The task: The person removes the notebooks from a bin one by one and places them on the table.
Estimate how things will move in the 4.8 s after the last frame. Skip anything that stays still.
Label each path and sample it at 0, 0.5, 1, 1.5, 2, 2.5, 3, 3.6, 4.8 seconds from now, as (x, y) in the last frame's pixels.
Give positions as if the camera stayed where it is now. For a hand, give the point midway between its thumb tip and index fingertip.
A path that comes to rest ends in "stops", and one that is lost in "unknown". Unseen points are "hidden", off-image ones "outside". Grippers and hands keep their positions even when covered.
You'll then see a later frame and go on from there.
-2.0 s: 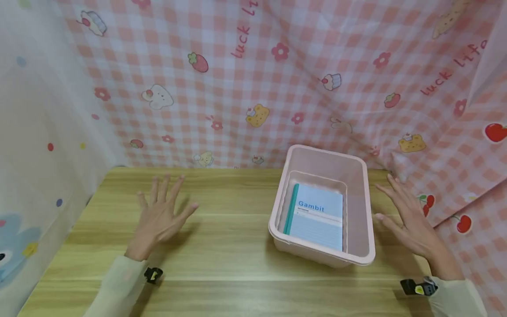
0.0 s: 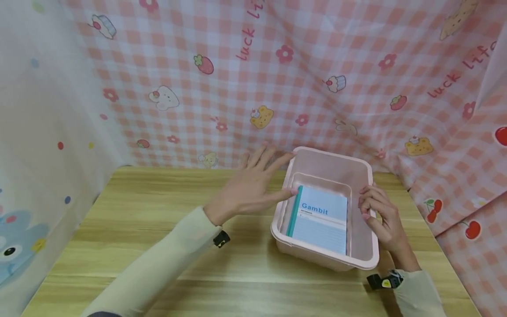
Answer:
left hand: (292, 170) (321, 167) (346, 165) (352, 175) (344, 180) (340, 185) (339, 195) stops

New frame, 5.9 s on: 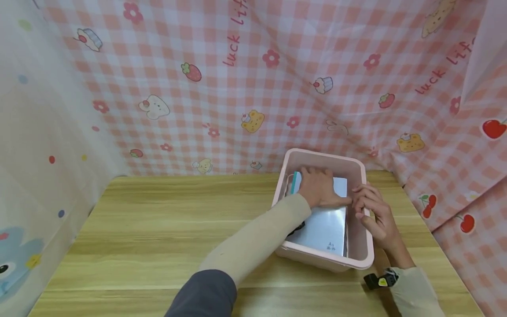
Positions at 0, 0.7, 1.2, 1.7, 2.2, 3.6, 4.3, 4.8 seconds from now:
light blue Gambit notebook: (318, 213) (317, 203) (314, 192) (317, 176) (291, 157) (232, 192) (234, 205) (236, 209)
left hand: (334, 187) (340, 176) (335, 165) (341, 145) (313, 121) (248, 161) (250, 176) (253, 182)

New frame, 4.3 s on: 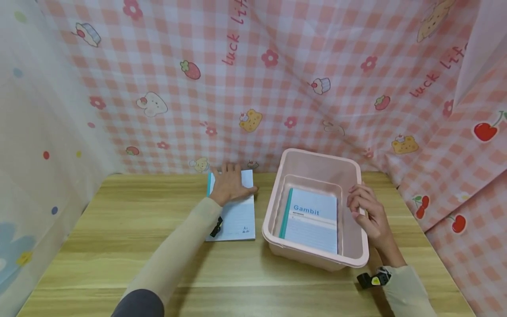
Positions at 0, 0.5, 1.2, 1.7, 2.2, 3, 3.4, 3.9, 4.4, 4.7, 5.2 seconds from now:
left hand: (247, 176) (250, 182) (251, 177) (259, 169) (273, 160) (312, 153) (333, 158) (336, 170) (331, 184) (334, 188) (331, 194)

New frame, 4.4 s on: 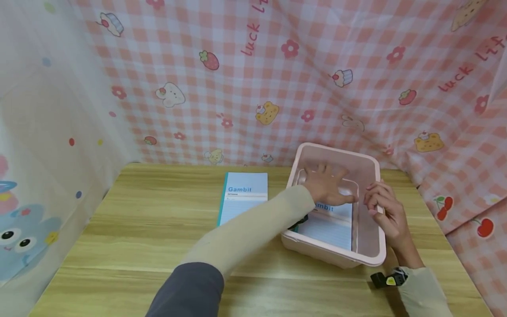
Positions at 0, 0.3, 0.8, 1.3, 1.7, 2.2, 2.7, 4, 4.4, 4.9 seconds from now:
light blue Gambit notebook: (324, 216) (324, 216) (324, 216) (324, 216) (325, 216) (326, 214) (327, 213) (330, 200) (330, 191) (335, 180)
left hand: (347, 181) (350, 185) (347, 191) (342, 195) (344, 191) (343, 190) (344, 189) (350, 167) (352, 164) (361, 145)

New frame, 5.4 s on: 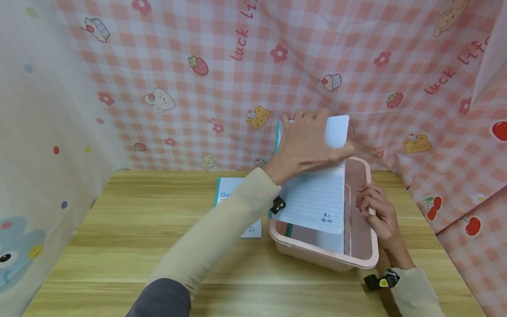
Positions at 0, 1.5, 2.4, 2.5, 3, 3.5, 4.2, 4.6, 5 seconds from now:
light blue Gambit notebook: (312, 173) (209, 181) (184, 204) (184, 205) stops
left hand: (334, 136) (230, 149) (206, 174) (206, 176) (208, 178) (210, 181) (215, 173) (227, 172) (245, 171)

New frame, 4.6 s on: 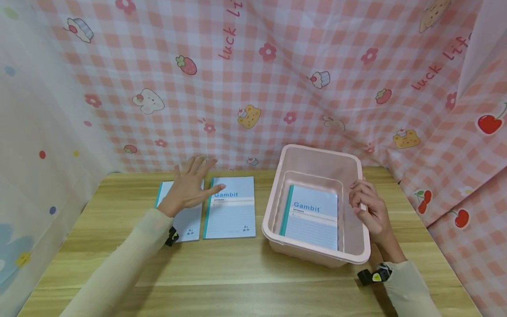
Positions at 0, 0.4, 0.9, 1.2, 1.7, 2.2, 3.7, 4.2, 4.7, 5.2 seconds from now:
left hand: (220, 172) (238, 171) (259, 168) (272, 165) (304, 158) (335, 152) (334, 183) (331, 191) stops

